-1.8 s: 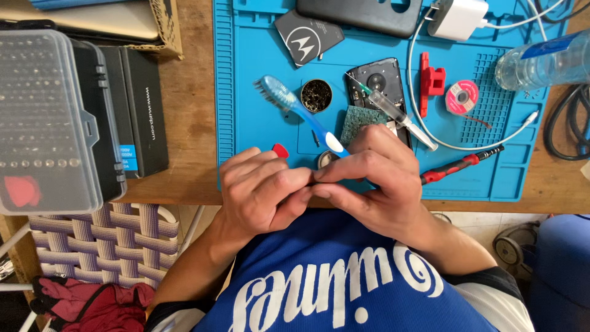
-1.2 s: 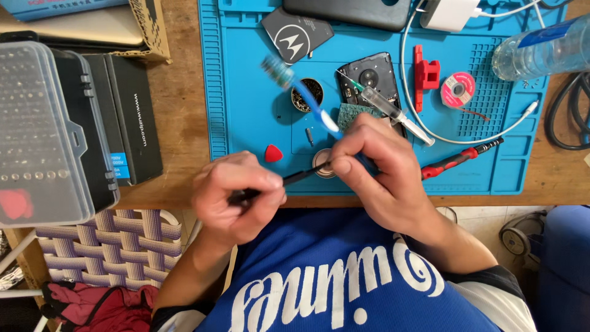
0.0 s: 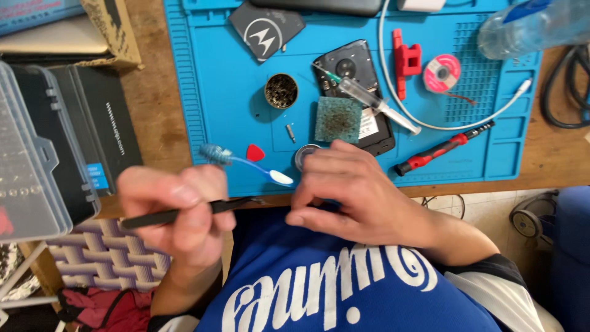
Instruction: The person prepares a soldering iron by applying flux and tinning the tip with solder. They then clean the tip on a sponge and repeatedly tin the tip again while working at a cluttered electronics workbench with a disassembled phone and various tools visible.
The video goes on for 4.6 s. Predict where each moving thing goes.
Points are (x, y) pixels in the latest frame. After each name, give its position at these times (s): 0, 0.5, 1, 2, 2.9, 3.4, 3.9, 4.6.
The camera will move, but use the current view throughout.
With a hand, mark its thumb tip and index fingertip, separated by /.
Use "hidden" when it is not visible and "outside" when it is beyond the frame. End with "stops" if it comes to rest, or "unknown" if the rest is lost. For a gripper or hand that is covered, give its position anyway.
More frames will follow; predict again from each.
blue and white toothbrush: (261, 170) (282, 155) (317, 147) stops
black curved tweezers: (192, 213) (275, 199) (372, 211) (382, 182) (380, 187) (386, 182) (392, 179) (394, 178)
left hand: (200, 203)/(183, 197) (295, 202)/(292, 191) (401, 204)/(397, 203) (388, 187)/(371, 175) (385, 193)/(381, 186) (390, 189)/(384, 181) (398, 189)/(389, 180) (399, 187)/(396, 180)
right hand: (288, 219)/(301, 214) (341, 201)/(361, 190) (454, 202)/(425, 178) (479, 201)/(464, 221) (439, 150)/(437, 152) (382, 168)/(383, 161) (367, 195)/(367, 187) (377, 216)/(378, 212)

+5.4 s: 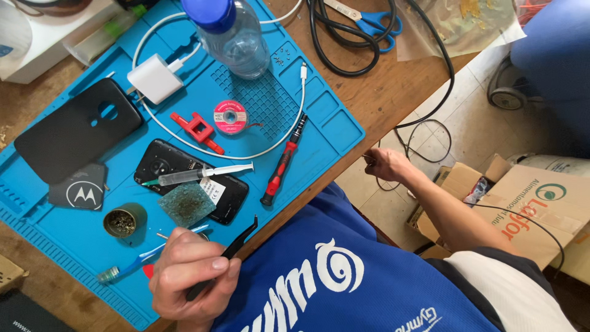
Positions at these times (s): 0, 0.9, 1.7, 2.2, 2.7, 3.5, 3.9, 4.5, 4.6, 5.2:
black curved tweezers: (221, 261) (215, 273) (91, 235) (31, 244) (5, 259) (22, 243) (18, 246) (20, 250) stops
soldering iron with green grip: (371, 161) (470, 212) outside (160, 316) stops
left hand: (239, 261)/(219, 264) (224, 293)/(205, 295) outside/(27, 259) outside outside outside outside outside outside outside
right hand: (368, 171)/(374, 165) (437, 210)/(460, 197) outside/(200, 322) (186, 322)/(170, 309) (187, 327)/(170, 315) (194, 331)/(170, 322) stops

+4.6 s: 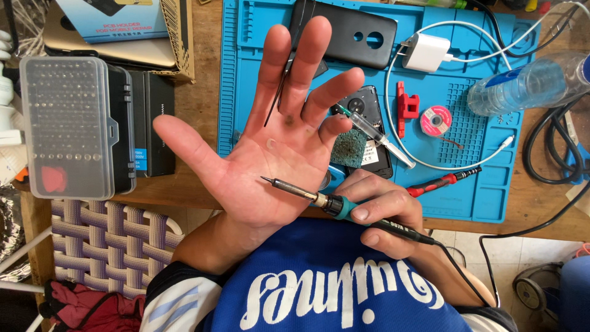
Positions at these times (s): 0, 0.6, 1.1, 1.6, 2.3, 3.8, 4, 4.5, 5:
black curved tweezers: (284, 74) (281, 77) (248, 144) (273, 161) (300, 178) stops
soldering iron with green grip: (345, 208) (345, 207) (403, 206) (467, 200) (499, 201) (479, 197) (477, 170) (422, 156) (397, 161)
yellow-green flux tube: (429, 2) (429, 2) (429, 2) (429, 2) (429, 2) (354, 83) (346, 122) (329, 162) (320, 179)
small green cap: (459, 4) (459, 4) (459, 4) (459, 4) (459, 4) (407, 73) (402, 116) (376, 168) (353, 182)
left hand: (157, 129)/(284, 35) (157, 135)/(281, 37) (237, 163)/(260, 164) (306, 176)/(323, 172) (349, 131)/(346, 100) (292, 146)/(319, 92) (279, 170)/(310, 127) (281, 199)/(289, 153) (334, 188)/(338, 171)
right hand: (368, 237)/(358, 217) (369, 238)/(358, 217) (408, 229)/(423, 209) (490, 226)/(482, 205) (513, 231)/(502, 206) (504, 256)/(474, 207) (479, 233)/(452, 190) (379, 177)/(411, 174) (352, 195)/(380, 175)

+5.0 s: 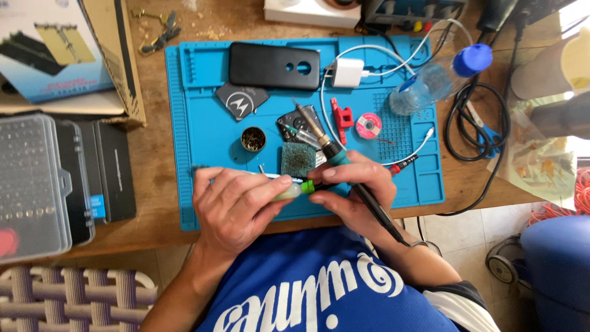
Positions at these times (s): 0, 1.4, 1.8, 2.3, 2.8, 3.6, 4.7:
black curved tweezers: (263, 195) (263, 195) (263, 195) (263, 195) (263, 195) hidden (260, 207)
soldering iron with green grip: (338, 161) (312, 164) (312, 166) (338, 158) (332, 168) (364, 171) (382, 143)
yellow-green flux tube: (279, 191) (268, 206) (268, 207) (254, 208) (251, 209) (313, 212) (349, 180)
small green cap: (308, 187) (301, 200) (303, 200) (322, 191) (304, 192) (270, 155) (270, 155)
left hand: (291, 194)/(291, 179) (272, 202)/(278, 195) (267, 201)/(284, 197) (268, 220)/(263, 192) (255, 221)/(256, 189) (288, 229)/(293, 197) (271, 206)/(261, 195)
right hand: (308, 198)/(327, 176) (304, 208)/(293, 186) (302, 208)/(297, 194) (319, 196)/(317, 181) (302, 196)/(309, 191) (326, 220)/(343, 202) (366, 183)/(377, 170)

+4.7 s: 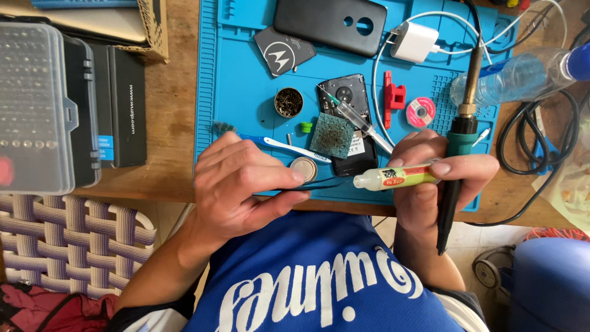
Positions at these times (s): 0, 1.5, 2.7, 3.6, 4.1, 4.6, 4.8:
black curved tweezers: (293, 188) (284, 176) (289, 177) (281, 179) (286, 180) (262, 181) (265, 181)
soldering iron with green grip: (461, 143) (471, 146) (423, 143) (409, 137) (413, 132) (409, 136) (410, 137)
yellow-green flux tube: (398, 176) (400, 178) (369, 183) (357, 170) (372, 162) (357, 169) (358, 171)
left hand: (307, 190)/(297, 175) (288, 183)/(290, 169) (306, 168)/(308, 168) (311, 172)/(311, 169) (305, 174)/(307, 172) (267, 179)/(269, 169) (272, 171)/(276, 173)
right hand: (428, 187)/(441, 173) (424, 186)/(449, 175) (369, 193)/(411, 182) (356, 182)/(398, 175) (366, 179)/(406, 165) (381, 183)/(399, 168) (380, 185)/(397, 169)

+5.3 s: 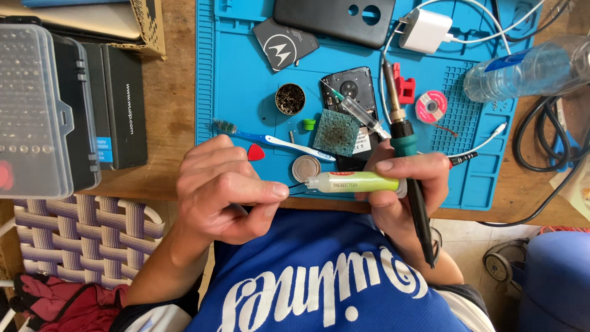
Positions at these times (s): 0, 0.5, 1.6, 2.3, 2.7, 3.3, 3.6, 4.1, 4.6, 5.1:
black curved tweezers: (258, 198) (267, 179) (248, 195) (249, 190) (246, 191) (254, 192) (251, 191) (248, 186) (206, 176) (232, 157)
soldering iron with green grip: (405, 146) (428, 151) (418, 153) (421, 152) (410, 151) (401, 157) (414, 165) (388, 157) (363, 137) (408, 159)
yellow-green flux tube: (354, 183) (363, 176) (344, 176) (348, 181) (341, 179) (334, 183) (338, 176) (330, 181) (300, 155) (270, 139)
left hand: (277, 185)/(280, 188) (281, 181)/(284, 164) (273, 197)/(286, 177) (264, 196)/(272, 169) (255, 201)/(280, 170) (278, 192)/(283, 176) (280, 186)/(280, 174) (276, 181)/(275, 174) (220, 170)/(221, 167) (241, 158)/(255, 127)
right hand: (384, 199)/(389, 171) (388, 194)/(405, 180) (355, 182)/(384, 187) (362, 191)/(391, 184) (354, 189)/(376, 183) (359, 197)/(365, 183) (345, 185)/(365, 197) (349, 191)/(358, 183) (310, 162)/(323, 160) (388, 236)/(416, 144)

